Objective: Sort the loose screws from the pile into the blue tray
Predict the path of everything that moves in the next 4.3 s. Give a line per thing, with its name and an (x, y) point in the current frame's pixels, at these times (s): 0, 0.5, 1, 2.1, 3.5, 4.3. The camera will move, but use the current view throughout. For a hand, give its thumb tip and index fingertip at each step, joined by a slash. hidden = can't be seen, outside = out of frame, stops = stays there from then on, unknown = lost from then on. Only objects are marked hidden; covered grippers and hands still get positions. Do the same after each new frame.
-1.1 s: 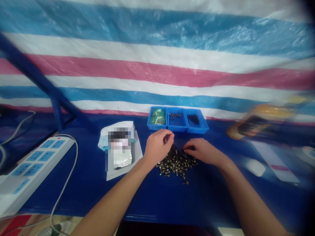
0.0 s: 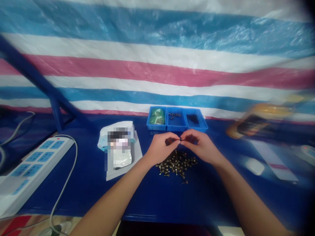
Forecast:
left hand: (179, 141)/(180, 141) (176, 137)/(177, 135) (171, 133)/(172, 134) (169, 142)/(168, 144) (177, 139)/(176, 138) (177, 140)/(175, 137)
right hand: (182, 141)/(181, 139) (186, 133)/(188, 141) (183, 142)/(179, 141) (176, 148)/(174, 150) (180, 137)/(179, 138) (180, 136)/(181, 144)

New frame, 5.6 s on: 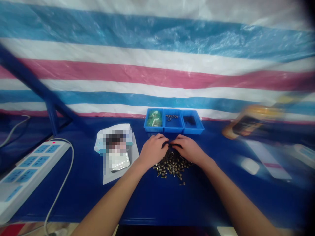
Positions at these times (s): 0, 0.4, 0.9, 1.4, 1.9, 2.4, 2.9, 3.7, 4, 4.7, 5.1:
brass screw: hidden hidden hidden hidden hidden (183, 156) (183, 149) (178, 145) (176, 144) (173, 142) (173, 141)
left hand: (167, 144)/(170, 141) (171, 141)/(175, 139) (174, 142)/(175, 139) (170, 135)/(171, 136) (164, 138)/(166, 137) (170, 145)/(170, 142) (170, 147)/(170, 146) (177, 148)/(177, 148) (178, 147)/(176, 146) (173, 144)/(172, 146) (173, 144)/(175, 142)
right hand: (174, 146)/(169, 146) (175, 143)/(171, 143) (173, 144)/(172, 141) (176, 140)/(177, 145) (181, 143)/(178, 143) (184, 157)/(182, 157) (184, 150)/(184, 151) (179, 145)/(178, 146) (178, 145)/(178, 145) (175, 143)/(174, 142) (174, 142)/(175, 142)

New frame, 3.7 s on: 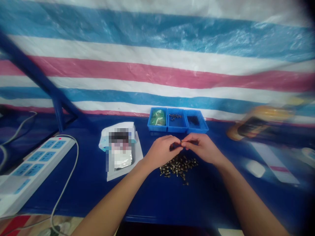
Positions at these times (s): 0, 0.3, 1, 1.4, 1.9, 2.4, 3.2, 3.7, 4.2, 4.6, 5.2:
left hand: (181, 148)/(181, 148) (182, 147)/(180, 146) (177, 144)/(176, 145) (177, 143)/(179, 141) (181, 143)/(180, 140) (172, 134)/(176, 138) (169, 145)/(172, 145) (170, 146)/(172, 145) (173, 144)/(176, 138) (175, 143)/(178, 141) (176, 141)/(178, 140)
right hand: (183, 145)/(182, 146) (182, 145)/(182, 145) (179, 143)/(178, 142) (178, 141)/(179, 142) (181, 140)/(179, 141) (183, 135)/(185, 140) (174, 147)/(173, 149) (176, 147)/(175, 149) (180, 143)/(179, 145) (179, 142)/(175, 143) (180, 141)/(177, 140)

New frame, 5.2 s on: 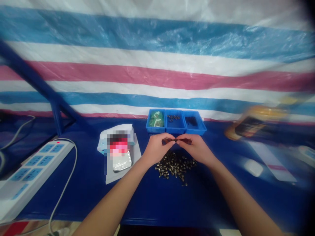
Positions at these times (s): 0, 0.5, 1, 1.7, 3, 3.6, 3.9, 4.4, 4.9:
left hand: (174, 142)/(176, 141) (174, 144)/(175, 142) (174, 143)/(173, 143) (174, 142)/(173, 143) (174, 140)/(172, 142) (176, 143)/(175, 143) (174, 141)/(175, 142) (166, 144)/(168, 145) (160, 142)/(167, 144)
right hand: (178, 142)/(175, 141) (179, 142)/(176, 141) (184, 140)/(181, 139) (188, 132)/(193, 125) (183, 135)/(184, 132) (178, 140)/(180, 146) (192, 128)/(194, 125) (175, 151)/(175, 150) (166, 153)/(167, 149)

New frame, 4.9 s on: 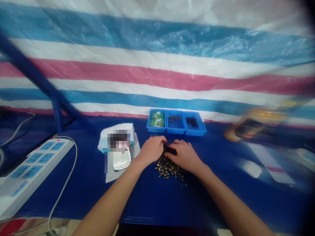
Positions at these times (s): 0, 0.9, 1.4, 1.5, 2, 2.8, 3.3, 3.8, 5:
left hand: (161, 143)/(168, 144) (162, 143)/(168, 145) (163, 141)/(168, 143) (163, 140)/(168, 141) (174, 138)/(174, 134) (176, 143)/(176, 140) stops
right hand: (167, 153)/(167, 149) (169, 150)/(168, 151) (171, 147)/(169, 149) (172, 146)/(169, 148) (178, 137)/(175, 137) (176, 139)/(176, 142) (176, 138)/(175, 141) (177, 140)/(175, 140) (180, 141)/(178, 141)

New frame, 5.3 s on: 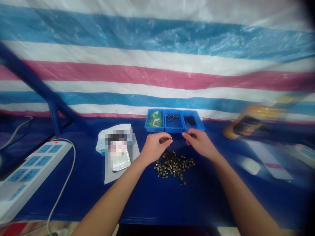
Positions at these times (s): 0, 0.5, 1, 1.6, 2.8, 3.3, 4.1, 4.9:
small black screw: (183, 134) (188, 128) hidden hidden hidden hidden hidden hidden
small black screw: hidden hidden hidden (174, 138) (188, 127) hidden hidden hidden
right hand: (183, 134)/(187, 142) (188, 130)/(189, 126) (173, 140)/(172, 144) (177, 140)/(174, 139) (188, 129)/(189, 127) (175, 145)/(173, 144) (177, 139)/(175, 140) (178, 136)/(179, 143)

